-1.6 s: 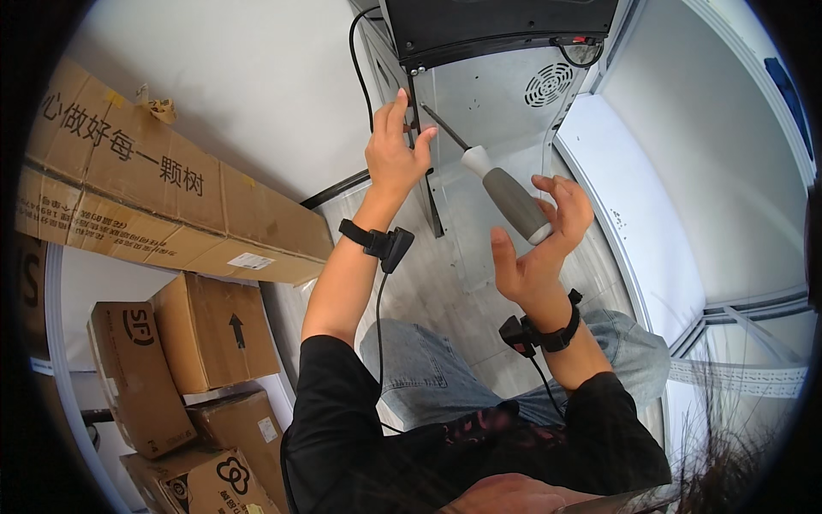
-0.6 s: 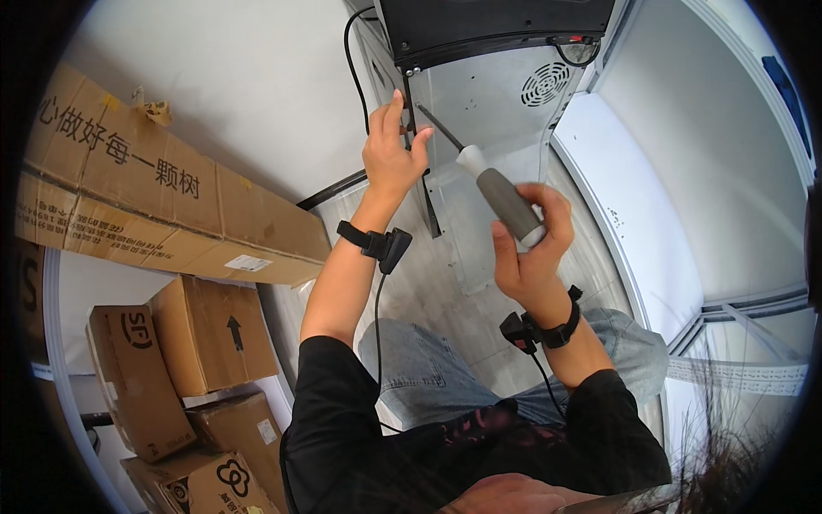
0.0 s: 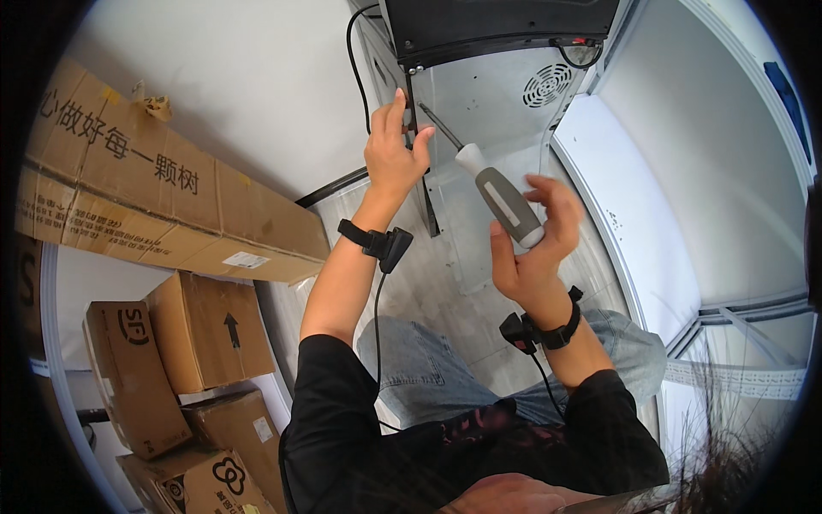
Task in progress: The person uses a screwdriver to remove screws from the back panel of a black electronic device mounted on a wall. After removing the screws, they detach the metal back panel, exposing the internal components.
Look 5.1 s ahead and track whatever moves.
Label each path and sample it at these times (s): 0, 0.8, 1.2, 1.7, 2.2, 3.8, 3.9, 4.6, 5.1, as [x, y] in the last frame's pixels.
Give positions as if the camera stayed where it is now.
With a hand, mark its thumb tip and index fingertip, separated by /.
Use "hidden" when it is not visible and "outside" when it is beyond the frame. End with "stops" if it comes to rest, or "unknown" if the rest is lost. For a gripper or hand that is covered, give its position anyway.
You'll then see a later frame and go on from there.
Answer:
grey and white screwdriver: [489, 180] [492, 175] [492, 174] [486, 180] [498, 174] [666, 200] [667, 199] [666, 200] [638, 190]
left hand: [429, 129]/[401, 91] [428, 129]/[399, 92] [428, 129]/[399, 91] [426, 129]/[401, 91] [425, 130]/[398, 91] [592, 212]/[595, 205] [592, 212]/[595, 205] [600, 210]/[602, 208] [597, 166]/[598, 167]
right hand: [494, 221]/[545, 182] [497, 217]/[535, 174] [500, 209]/[542, 174] [481, 219]/[522, 182] [496, 207]/[527, 185] [674, 210]/[664, 205] [675, 210]/[664, 204] [673, 211]/[665, 204] [647, 201]/[640, 191]

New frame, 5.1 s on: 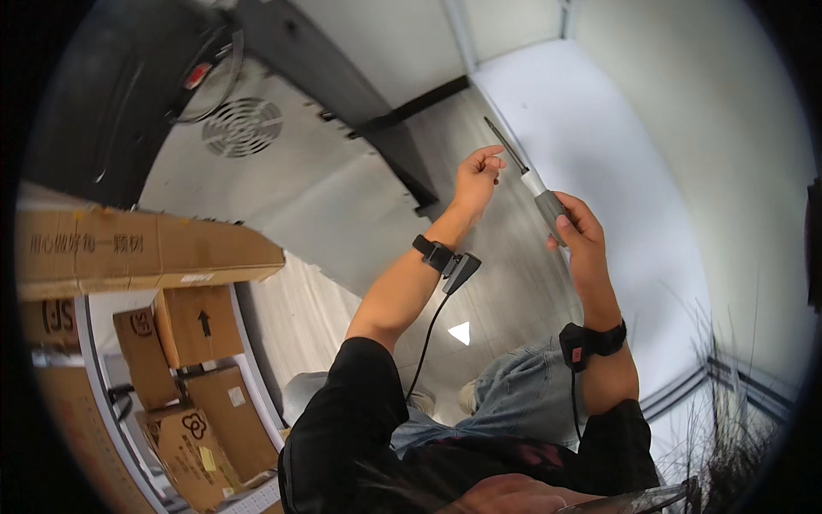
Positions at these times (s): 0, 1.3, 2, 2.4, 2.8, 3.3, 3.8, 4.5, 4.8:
grey and white screwdriver: [542, 197] [371, 240] [353, 210] [347, 203] [339, 200] [331, 195] [341, 181] [335, 186] [335, 185]
small metal screw: [503, 149] [344, 141] [341, 112] [335, 105] stops
left hand: [497, 161]/[501, 161] [339, 141]/[348, 139] [334, 111]/[346, 109] stops
right hand: [557, 215]/[550, 197] [386, 269]/[391, 244] [368, 251]/[373, 227] [361, 244]/[367, 220] [360, 238]/[364, 210] [347, 233]/[372, 201] [347, 223]/[396, 185] [343, 223]/[367, 196] [342, 222]/[372, 197]

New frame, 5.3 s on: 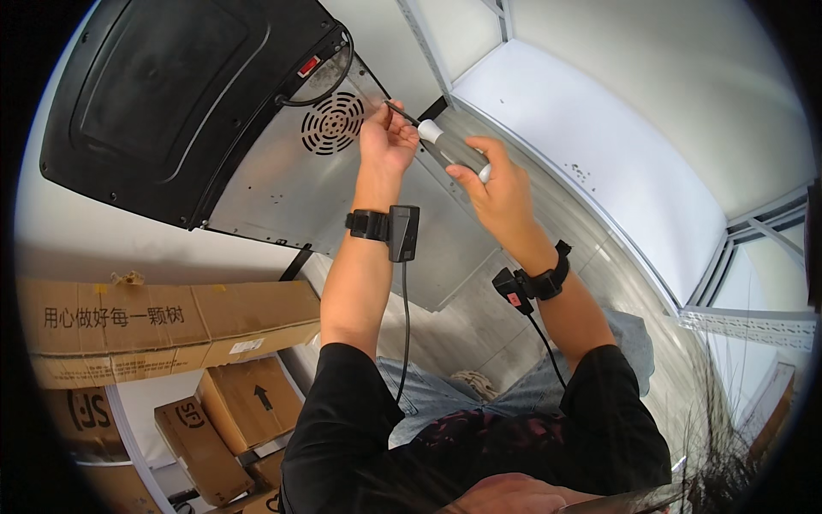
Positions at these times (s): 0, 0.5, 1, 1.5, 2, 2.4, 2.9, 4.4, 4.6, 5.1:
grey and white screwdriver: [443, 141] [456, 141] [553, 141] [619, 205] [623, 212] [610, 211] [539, 201] [482, 201] [474, 190] [455, 177]
small metal screw: hidden hidden hidden hidden hidden [560, 172] [478, 159] [419, 175] [410, 156] [400, 126]
left hand: [383, 108]/[391, 104] [384, 107]/[387, 103] [453, 122]/[458, 118] [563, 184]/[560, 179] [569, 179]/[567, 173] [558, 170]/[558, 171] [475, 159]/[480, 158] [413, 174]/[422, 175] [406, 156]/[414, 156] [398, 130]/[405, 128]
right hand: [447, 171]/[472, 145] [472, 160]/[487, 143] [580, 155]/[575, 155] [632, 222]/[629, 216] [635, 227]/[631, 222] [621, 224]/[620, 217] [558, 215]/[556, 201] [500, 218]/[497, 201] [493, 211]/[491, 190] [468, 204]/[471, 182]

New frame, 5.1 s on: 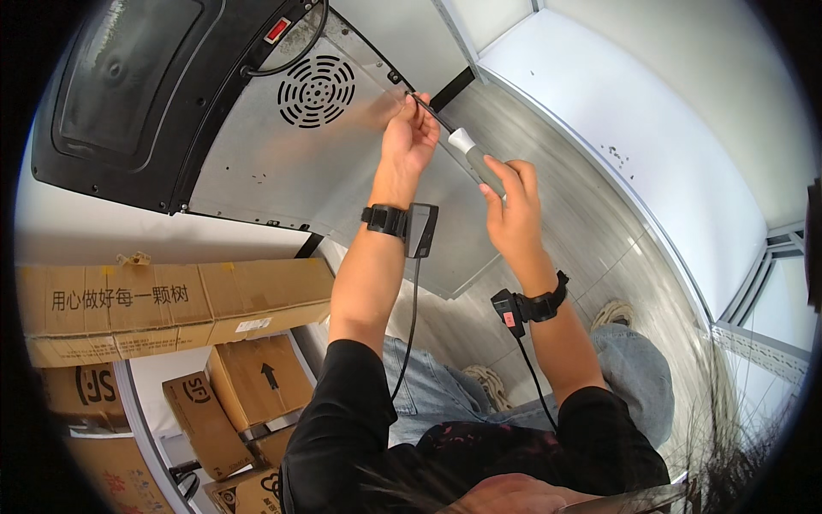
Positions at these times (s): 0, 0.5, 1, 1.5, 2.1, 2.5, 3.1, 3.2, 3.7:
grey and white screwdriver: [471, 153] [469, 148] [467, 141] stops
right hand: [487, 186]/[490, 160] [488, 183]/[487, 154] [486, 178]/[492, 138] [477, 172]/[506, 129] [476, 170]/[510, 129] stops

